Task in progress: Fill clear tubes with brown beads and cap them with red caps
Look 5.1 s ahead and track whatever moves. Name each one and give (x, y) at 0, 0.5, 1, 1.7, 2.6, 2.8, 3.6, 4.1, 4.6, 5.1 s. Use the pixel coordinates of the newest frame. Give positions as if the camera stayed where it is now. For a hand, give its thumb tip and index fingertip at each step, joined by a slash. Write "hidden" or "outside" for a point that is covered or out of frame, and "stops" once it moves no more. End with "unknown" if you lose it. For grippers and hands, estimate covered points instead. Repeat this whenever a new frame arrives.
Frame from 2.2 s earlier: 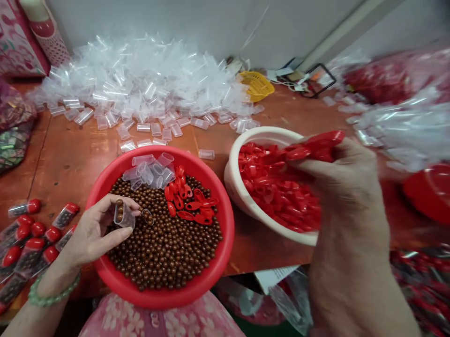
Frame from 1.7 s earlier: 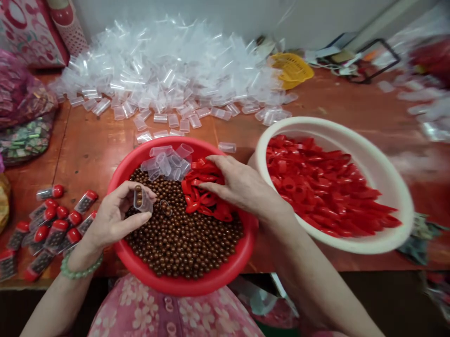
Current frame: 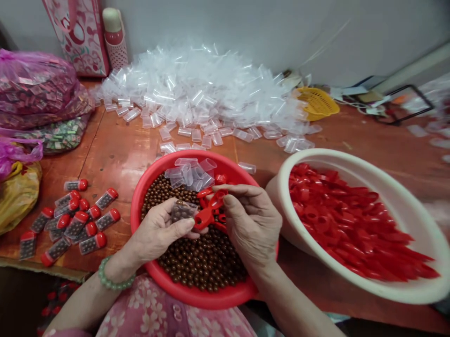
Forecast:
clear tube of brown beads: (183, 212) (179, 204) (173, 198) (175, 204) (169, 201) (170, 201) stops
red cap: (205, 217) (199, 213) (182, 216) (183, 192) (171, 187) (171, 187) (170, 189) stops
left hand: (200, 221)/(196, 214) (201, 213)/(190, 206) (186, 203)/(184, 199) (186, 210)/(185, 210) (180, 211)/(182, 205) (177, 209)/(179, 207) (177, 210)/(177, 212) (177, 213)/(177, 214) (180, 214)/(177, 216) (180, 213)/(189, 199)
right hand: (222, 197)/(225, 191) (203, 217)/(203, 204) (198, 224)/(177, 219) (188, 197)/(180, 189) (174, 190)/(169, 185) (174, 190)/(171, 186) (171, 191)/(175, 189) (173, 192)/(178, 192) (172, 194)/(176, 193) (175, 195)/(177, 195)

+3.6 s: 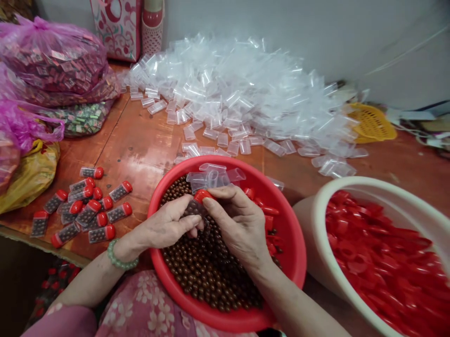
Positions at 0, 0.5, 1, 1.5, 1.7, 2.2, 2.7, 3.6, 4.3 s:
clear tube of brown beads: (195, 210) (196, 211) (195, 213) (194, 211) (194, 210) (195, 209) (195, 210) (194, 209) (211, 216)
red cap: (202, 196) (200, 197) (199, 199) (201, 197) (201, 198) (204, 197) (201, 199) (199, 197) (216, 204)
left hand: (203, 219)/(201, 220) (201, 222)/(200, 223) (207, 225)/(201, 225) (205, 222)/(216, 209) (204, 221)/(215, 206) (202, 218)/(213, 205) (202, 221)/(209, 210) (220, 218)/(206, 219) (229, 223)/(221, 228)
right hand: (204, 198)/(207, 197) (203, 199)/(206, 199) (202, 201)/(206, 201) (204, 203)/(208, 204) (202, 205)/(207, 204) (204, 201)/(208, 195) (201, 203)/(205, 200) (187, 220)/(195, 195) (222, 207)/(215, 201)

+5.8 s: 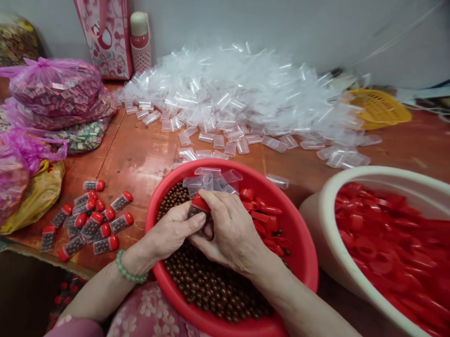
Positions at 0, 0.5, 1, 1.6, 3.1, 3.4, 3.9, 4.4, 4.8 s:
clear tube of brown beads: (197, 213) (199, 219) (198, 234) (170, 233) (94, 205) stops
red cap: (200, 202) (202, 207) (200, 217) (173, 217) (105, 201) stops
clear tube of brown beads: hidden hidden hidden hidden (207, 221) (203, 219) (201, 217) (201, 219) (213, 228)
red cap: hidden hidden hidden hidden hidden (217, 216) (225, 202) (216, 213) (221, 212)
left hand: (213, 217)/(210, 221) (211, 219)/(212, 231) (196, 198)/(203, 212) (164, 201)/(180, 218) (209, 227)/(211, 227) (206, 229)/(212, 208) (208, 227)/(208, 216) (205, 228)/(210, 219) (218, 235)/(223, 226)
right hand: (188, 225)/(195, 192) (194, 229)/(193, 198) (190, 239)/(193, 210) (189, 247)/(191, 215) (237, 233)/(237, 235) (230, 233)/(227, 232) (229, 227)/(220, 215) (226, 225)/(220, 215) (222, 216)/(223, 207)

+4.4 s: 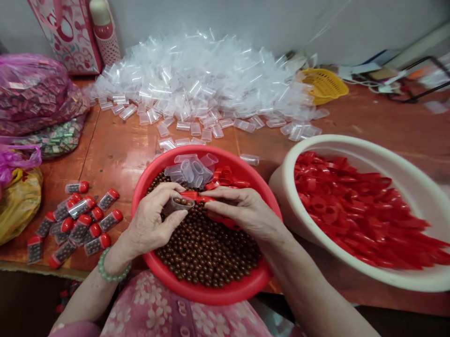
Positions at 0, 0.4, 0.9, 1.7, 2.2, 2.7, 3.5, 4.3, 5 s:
clear tube of brown beads: (180, 204) (192, 210) (178, 198) (171, 198) (170, 200) (168, 199) (172, 200) (170, 198) (172, 197)
red cap: (193, 197) (197, 195) (196, 184) (201, 182) (199, 183) (198, 182) (174, 182) (190, 185) (184, 184)
left hand: (184, 211)/(188, 202) (196, 216)/(200, 207) (187, 206)/(189, 195) (180, 212)/(184, 188) (175, 216)/(183, 189) (170, 214)/(181, 188) (172, 218)/(186, 197) (180, 205)/(183, 193) (182, 207)/(184, 195)
right hand: (203, 205)/(198, 198) (198, 198)/(199, 190) (194, 188)/(196, 181) (201, 183)/(202, 175) (200, 184)/(199, 176) (199, 184)/(198, 176) (170, 184)/(165, 176) (190, 183)/(183, 178) (185, 184)/(178, 180)

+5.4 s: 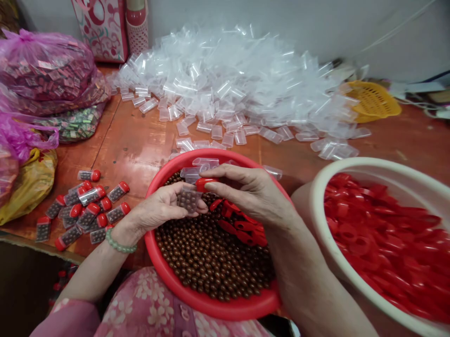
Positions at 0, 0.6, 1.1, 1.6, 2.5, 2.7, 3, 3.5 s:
clear tube of brown beads: (188, 198) (188, 198) (182, 199) (182, 200) (180, 205) (230, 172) (190, 188) (182, 195)
red cap: (205, 185) (192, 184) (185, 187) (188, 191) (187, 187) (252, 155) (202, 175) (190, 179)
left hand: (197, 216)/(204, 196) (199, 211)/(205, 195) (198, 208)/(198, 199) (199, 208)/(199, 201) (191, 195)/(201, 195) (177, 177)/(191, 182) (171, 171)/(186, 178) (183, 179)/(199, 185)
right hand: (205, 186)/(197, 178) (194, 183)/(190, 175) (191, 189)/(188, 187) (184, 206)/(183, 186) (182, 207)/(186, 178) (199, 187)/(224, 155) (189, 191)/(206, 160) (180, 202)/(184, 173)

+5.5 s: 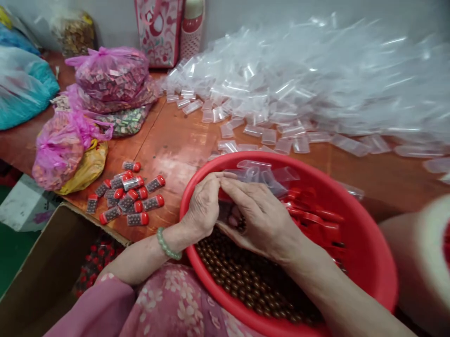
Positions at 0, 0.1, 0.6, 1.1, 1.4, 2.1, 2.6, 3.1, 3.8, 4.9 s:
clear tube of brown beads: (224, 210) (211, 205) (133, 180) (130, 184) stops
red cap: hidden (212, 191) (166, 184) (138, 181) stops
clear tube of brown beads: hidden hidden hidden hidden hidden hidden (215, 223) (234, 214) (232, 203) (233, 203)
left hand: (221, 182)/(242, 180) (206, 176)/(221, 173) (145, 178)/(138, 174) (250, 179)/(245, 173) (260, 176)/(251, 170) (223, 182)/(224, 173) (221, 179)/(228, 178) (247, 225)/(254, 197) (244, 213)/(251, 206) (246, 214)/(253, 208)
right hand: (215, 215)/(218, 187) (213, 216)/(218, 181) (281, 188)/(280, 185) (272, 195)/(278, 181) (271, 194)/(273, 181) (241, 209)/(236, 211) (223, 234)/(203, 217) (236, 221)/(220, 217) (236, 249)/(233, 252) (304, 189)/(295, 185)

